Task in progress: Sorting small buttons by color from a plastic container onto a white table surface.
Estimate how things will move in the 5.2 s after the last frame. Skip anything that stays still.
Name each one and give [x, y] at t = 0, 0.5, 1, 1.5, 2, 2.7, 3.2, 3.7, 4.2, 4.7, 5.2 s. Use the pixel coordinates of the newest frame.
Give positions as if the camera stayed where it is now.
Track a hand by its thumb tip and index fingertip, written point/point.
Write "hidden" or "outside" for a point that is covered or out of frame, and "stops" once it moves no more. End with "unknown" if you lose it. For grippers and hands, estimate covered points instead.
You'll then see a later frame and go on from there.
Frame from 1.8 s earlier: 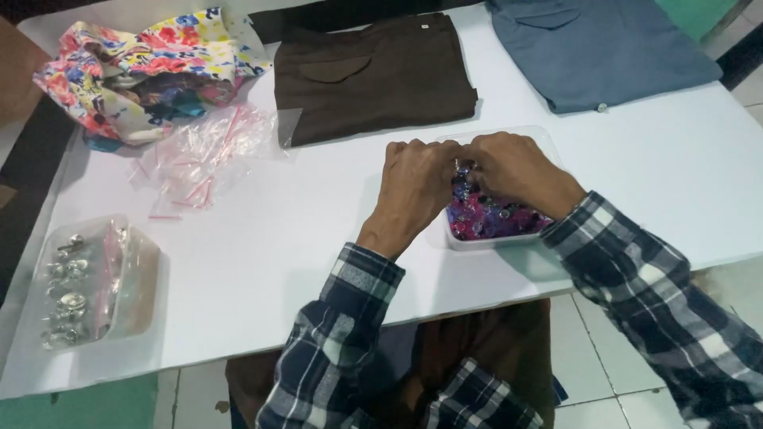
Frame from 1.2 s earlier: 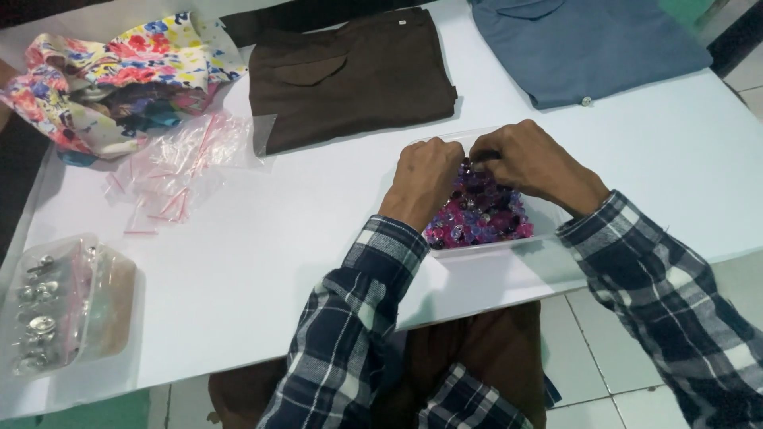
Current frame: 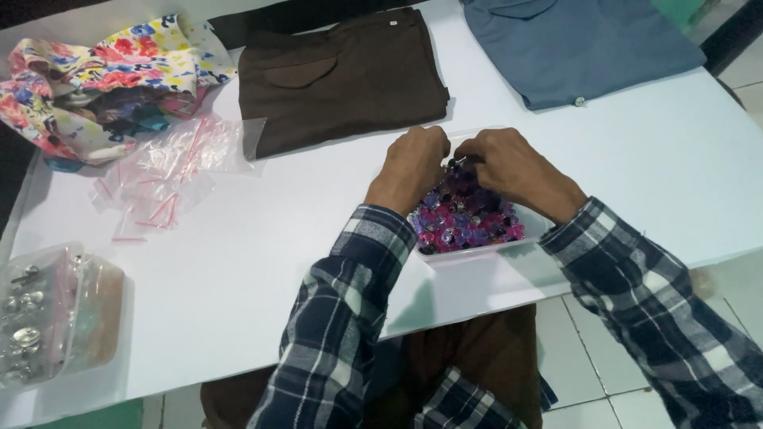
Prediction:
small silver button: hidden hidden [454, 150] [320, 176] [272, 229] stops
small silver button: [460, 161] [462, 156] [465, 149] [328, 180] [280, 226] stops
left hand: [434, 169]/[440, 160] [439, 168]/[446, 167] [456, 160]/[459, 138] [316, 181]/[313, 166] [268, 233]/[267, 224] [413, 189]/[426, 178] [436, 193]/[445, 188] [441, 179]/[453, 175] [438, 183]/[450, 178] [439, 190]/[450, 176] [439, 195]/[447, 180]
right hand: [472, 163]/[457, 156] [473, 165]/[460, 159] [471, 155]/[463, 130] [335, 191]/[324, 178] [283, 224]/[275, 216] [493, 195]/[480, 195] [496, 191]/[483, 190] [497, 193]/[488, 192] [501, 178]/[486, 178] [497, 198]/[496, 197] [488, 183]/[479, 176]

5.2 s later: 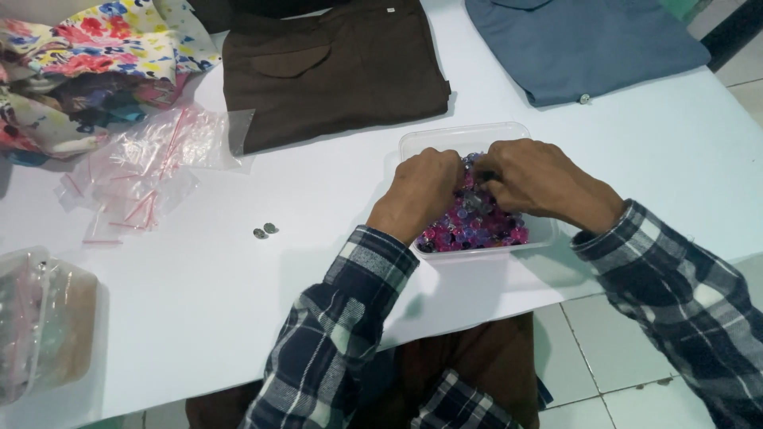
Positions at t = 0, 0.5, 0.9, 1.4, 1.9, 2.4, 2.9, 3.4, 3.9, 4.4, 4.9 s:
small silver button: hidden hidden hidden [477, 157] [296, 272] [249, 246] stops
small silver button: hidden hidden hidden [485, 160] [323, 270] [261, 242] [266, 247] stops
left hand: [439, 194]/[446, 178] [444, 188]/[447, 181] [441, 191]/[447, 183] [475, 158]/[478, 141] [299, 276]/[292, 263] [245, 251]/[242, 241] [253, 261]/[231, 237] [428, 193]/[444, 187] [438, 180]/[442, 175] stops
right hand: [491, 183]/[480, 175] [491, 181]/[482, 168] [489, 177]/[480, 167] [489, 161]/[484, 149] [337, 276]/[324, 262] [271, 243]/[263, 237] [268, 259]/[267, 238] [482, 185]/[462, 180] [501, 187]/[490, 185] [499, 210]/[493, 209] [505, 190]/[495, 190]

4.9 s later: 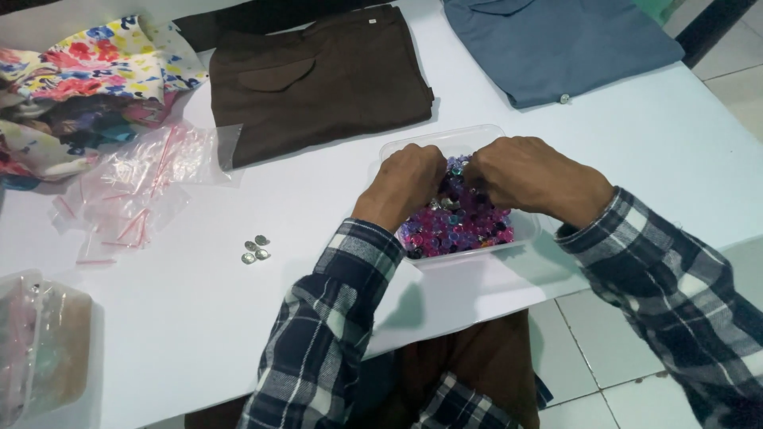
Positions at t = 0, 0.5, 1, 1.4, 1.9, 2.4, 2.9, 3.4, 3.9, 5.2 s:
small silver button: hidden hidden hidden hidden hidden hidden hidden [468, 162] [448, 156] [240, 277]
small silver button: hidden hidden hidden hidden hidden hidden hidden [475, 163] [457, 162] [254, 273]
left hand: [430, 186]/[435, 176] [424, 184]/[434, 178] [447, 196]/[457, 192] [446, 190]/[459, 186] [444, 175]/[456, 169] [438, 185]/[445, 182] [461, 202]/[469, 192] [462, 167]/[468, 154] [442, 163]/[445, 151] [236, 279]/[238, 270]
right hand: [490, 187]/[482, 187] [473, 199]/[466, 194] [490, 179]/[478, 176] [491, 174]/[475, 172] [485, 169]/[475, 159] [482, 174]/[472, 164] [483, 169]/[470, 161] [485, 164]/[477, 153] [465, 165]/[461, 154] [261, 274]/[257, 267]

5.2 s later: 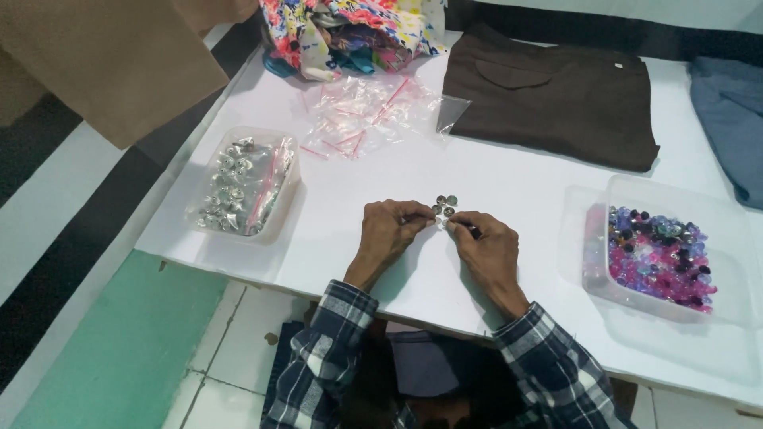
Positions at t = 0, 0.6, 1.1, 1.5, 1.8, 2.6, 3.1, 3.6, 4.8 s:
small silver button: [436, 219] [437, 214] [440, 214] [438, 215] [443, 216] [459, 220] stops
left hand: [427, 220]/[434, 213] [429, 216]/[437, 206] [428, 213]/[435, 205] [430, 218]/[429, 210] [477, 208]/[472, 200] [611, 233]/[609, 235] [623, 236]/[640, 235] [626, 226]/[655, 219] [637, 210]/[663, 196]
right hand: [454, 225]/[451, 218] [457, 222]/[455, 214] [459, 221]/[458, 212] [460, 223]/[464, 211] [502, 242]/[509, 224] [681, 244]/[676, 239] [715, 251]/[697, 247] [673, 251]/[659, 244] [645, 234]/[637, 232]

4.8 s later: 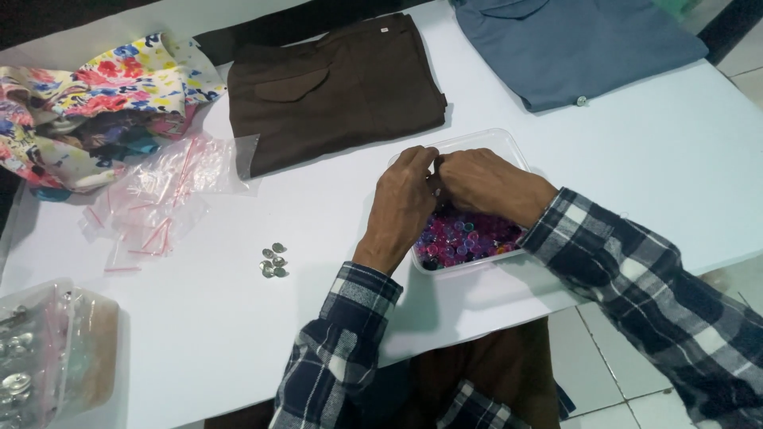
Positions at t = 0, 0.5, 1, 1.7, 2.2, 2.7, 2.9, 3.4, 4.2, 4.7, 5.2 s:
small silver button: hidden hidden hidden [449, 177] [443, 174] [444, 168] [441, 168] [427, 153] [426, 150] [432, 133] [360, 174]
small silver button: hidden hidden hidden hidden hidden hidden hidden hidden hidden [438, 165] [372, 239]
left hand: [427, 175]/[440, 152] [421, 174]/[436, 151] [420, 176]/[433, 150] [444, 189]/[450, 168] [432, 174]/[444, 165] [432, 173]/[447, 163] [430, 173]/[445, 162] [424, 160]/[431, 148] [422, 156]/[428, 144] [430, 142]/[432, 127] [416, 160]/[409, 131]
right hand: [458, 184]/[456, 184] [441, 189]/[452, 192] [438, 193]/[442, 194] [457, 183]/[444, 188] [456, 183]/[441, 180] [460, 168]/[447, 174] [463, 174]/[450, 180] [463, 180]/[455, 177] [443, 182]/[448, 186] [448, 165]/[441, 159] [422, 185]/[413, 179]

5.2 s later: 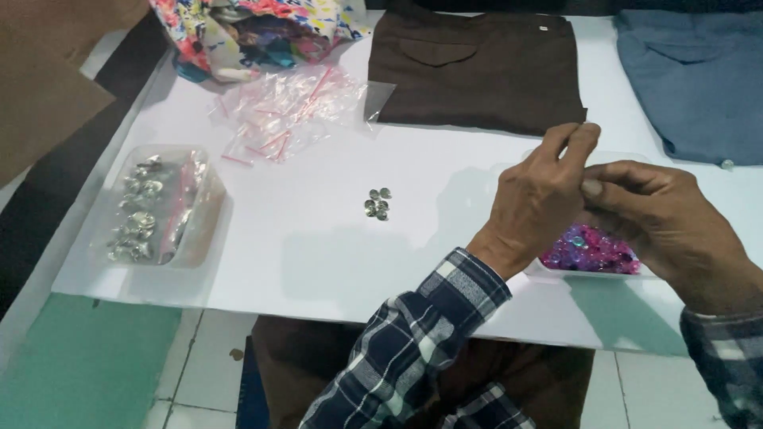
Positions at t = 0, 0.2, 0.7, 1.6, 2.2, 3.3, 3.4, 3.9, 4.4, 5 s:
small silver button: [557, 151] [539, 155] [364, 260] [366, 226] stops
small silver button: [498, 219] [468, 235] [390, 277] [377, 226] stops
small clear zip bag: hidden hidden hidden hidden hidden [292, 106] [289, 96] [275, 101] [357, 142] [351, 142]
left hand: [573, 161]/[592, 130] [513, 169]/[528, 154] [361, 269]/[355, 259] [356, 226]/[361, 218] [337, 218]/[335, 209] [269, 164]/[234, 131] [268, 161]/[239, 128] [295, 116]/[259, 80] [366, 151]/[361, 133] [361, 138]/[355, 141]
right hand: [585, 185]/[569, 177] [534, 211]/[524, 199] [392, 285]/[386, 271] [377, 227]/[378, 220] [379, 216]/[381, 211] [302, 111]/[301, 102] [302, 103]/[300, 98] [300, 118]/[296, 112] [377, 151]/[378, 148] [358, 152]/[351, 151]

